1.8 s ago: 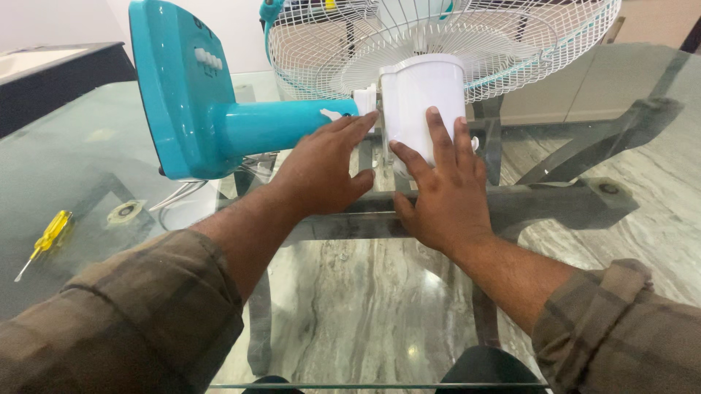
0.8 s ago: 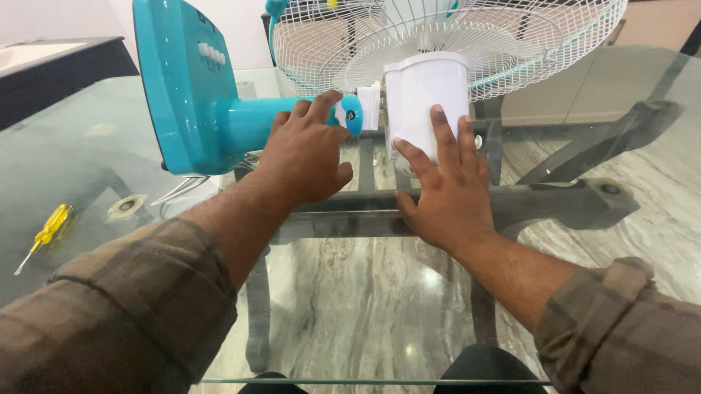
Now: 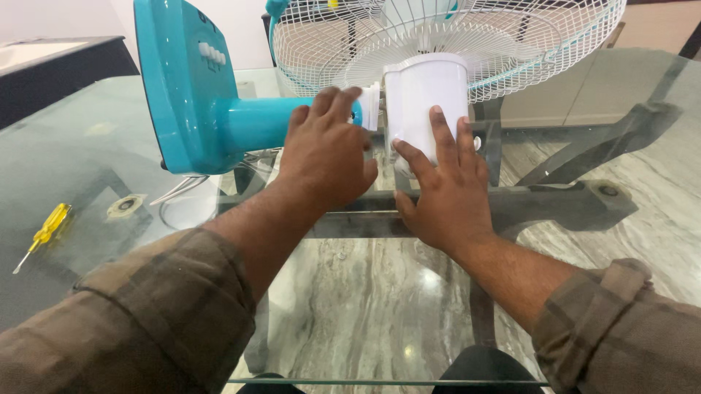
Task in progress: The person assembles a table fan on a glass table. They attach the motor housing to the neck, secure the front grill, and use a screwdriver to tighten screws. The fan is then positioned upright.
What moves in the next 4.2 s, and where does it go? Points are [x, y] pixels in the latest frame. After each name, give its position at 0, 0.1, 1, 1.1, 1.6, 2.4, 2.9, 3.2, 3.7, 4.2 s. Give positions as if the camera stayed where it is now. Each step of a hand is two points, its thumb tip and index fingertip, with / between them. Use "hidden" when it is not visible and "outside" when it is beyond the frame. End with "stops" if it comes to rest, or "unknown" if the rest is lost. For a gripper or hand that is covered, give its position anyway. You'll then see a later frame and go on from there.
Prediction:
white wing-head screw: [340, 114] [340, 114] [341, 112] [339, 109] [340, 116] [337, 190] [345, 196] [347, 197] [358, 200] [373, 203]
left hand: [367, 166]/[363, 147] [354, 168]/[341, 130] [352, 176]/[346, 120] [357, 175]/[347, 115] [355, 163]/[350, 125] [339, 200]/[352, 183] [353, 218]/[361, 207] [349, 219]/[357, 210] [351, 218]/[351, 201] [356, 219]/[356, 207]
right hand: [401, 197]/[398, 146] [401, 196]/[398, 145] [401, 198]/[400, 148] [401, 197]/[400, 148] [401, 199]/[400, 148] [399, 194]/[397, 145] [378, 222]/[384, 209] [373, 231]/[372, 209] [375, 229]/[370, 208] [389, 237]/[388, 216]

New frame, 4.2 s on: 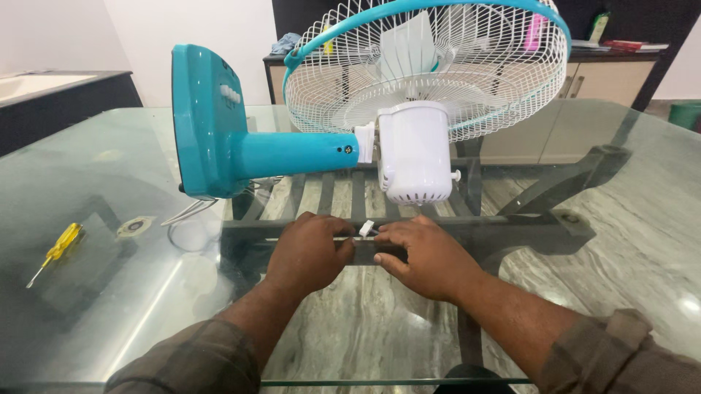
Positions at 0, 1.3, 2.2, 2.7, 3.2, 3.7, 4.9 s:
white wing-head screw: [367, 229] [560, 245] stops
left hand: [350, 243]/[351, 233] [532, 262]/[530, 247] [535, 273]/[533, 260] [461, 278]/[464, 265] [306, 228]/[298, 229] [239, 194]/[161, 181] [226, 184]/[171, 176]
right hand: [381, 262]/[380, 242] [567, 256]/[566, 247] [564, 254]/[554, 243] [491, 251]/[486, 248] [428, 238]/[458, 215] [399, 185]/[474, 155] [393, 190]/[461, 160]

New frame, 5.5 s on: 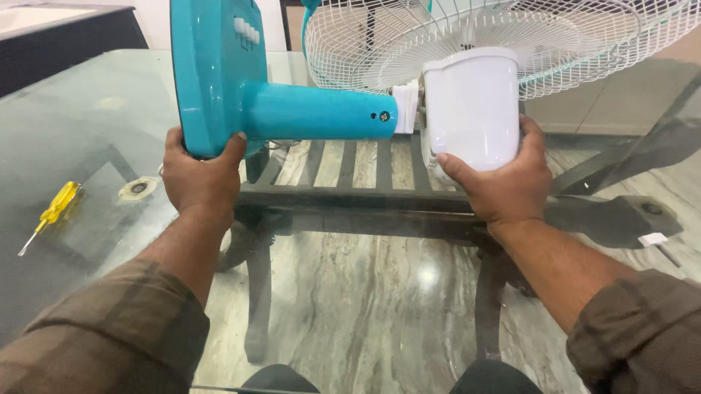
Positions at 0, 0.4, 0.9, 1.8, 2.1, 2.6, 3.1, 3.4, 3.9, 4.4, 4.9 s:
left hand: [241, 138]/[197, 130] [247, 139]/[209, 142] [250, 138]/[211, 146] [271, 175]/[165, 125] [277, 187]/[196, 119] [301, 201]/[291, 198] [296, 197]/[289, 195] [297, 204]/[290, 196] [393, 171]/[374, 158] [477, 164]/[432, 148] [476, 160]/[429, 137]
right hand: [441, 158]/[517, 117] [448, 149]/[526, 118] [442, 148]/[517, 117] [415, 189]/[421, 168] [405, 197]/[410, 189] [411, 208]/[419, 201] [460, 169]/[469, 171] [524, 144]/[517, 146] [508, 146]/[499, 143] [514, 146]/[502, 151] [521, 139]/[507, 145]

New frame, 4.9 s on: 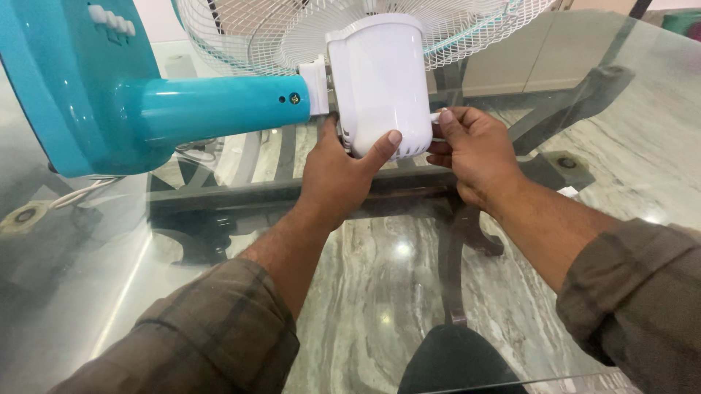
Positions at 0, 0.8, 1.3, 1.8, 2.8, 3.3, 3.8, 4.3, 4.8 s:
left hand: [396, 140]/[351, 120] [391, 142]/[347, 126] [413, 170]/[328, 94] [408, 167]/[326, 93] [392, 153]/[340, 105] [391, 154]/[344, 121] [398, 156]/[343, 112] [382, 157]/[329, 111] [393, 156]/[337, 98]
right hand: [444, 111]/[434, 119] [443, 120]/[441, 127] [445, 122]/[440, 115] [443, 139]/[431, 115] [442, 119]/[439, 116] [440, 125]/[441, 121] [427, 142]/[441, 117] [443, 108]/[430, 115] [445, 95]/[430, 119]

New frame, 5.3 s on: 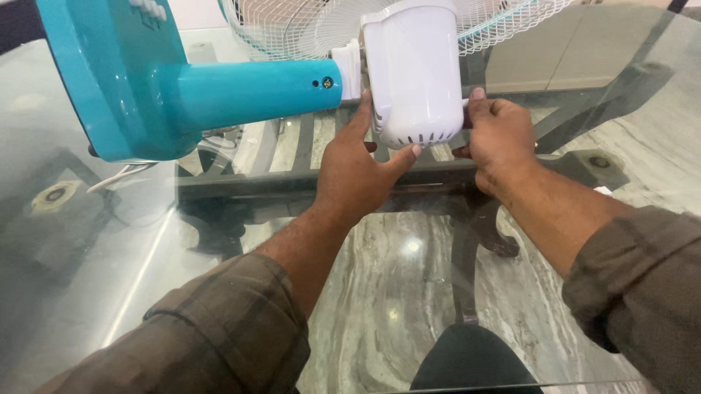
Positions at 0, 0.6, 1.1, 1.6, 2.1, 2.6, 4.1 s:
yellow screwdriver: hidden outside outside outside [24, 232] [155, 251] outside
left hand: [416, 153]/[364, 90] [395, 182]/[364, 130] [262, 228]/[260, 207] [28, 246]/outside outside/[5, 227] [134, 261]/[142, 248] outside
right hand: [476, 87]/[458, 113] [473, 90]/[499, 107] [302, 225]/[296, 214] [225, 229]/[218, 227] [220, 225]/[216, 213] [186, 255]/[188, 236] outside

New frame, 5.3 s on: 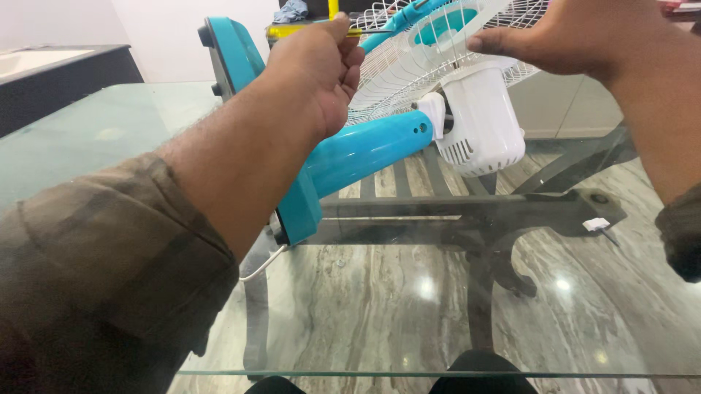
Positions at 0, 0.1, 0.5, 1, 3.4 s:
yellow screwdriver: [312, 32] [305, 38] [351, 35] [348, 51] [342, 59]
left hand: [342, 16]/[347, 30] [341, 19]/[347, 33] [341, 23]/[348, 35] [339, 29]/[347, 47] [303, 56]/[319, 65]
right hand: [480, 54]/[515, 14] [472, 54]/[510, 10] [461, 63]/[498, 7] [460, 62]/[494, 21] [425, 28]/[443, 22]

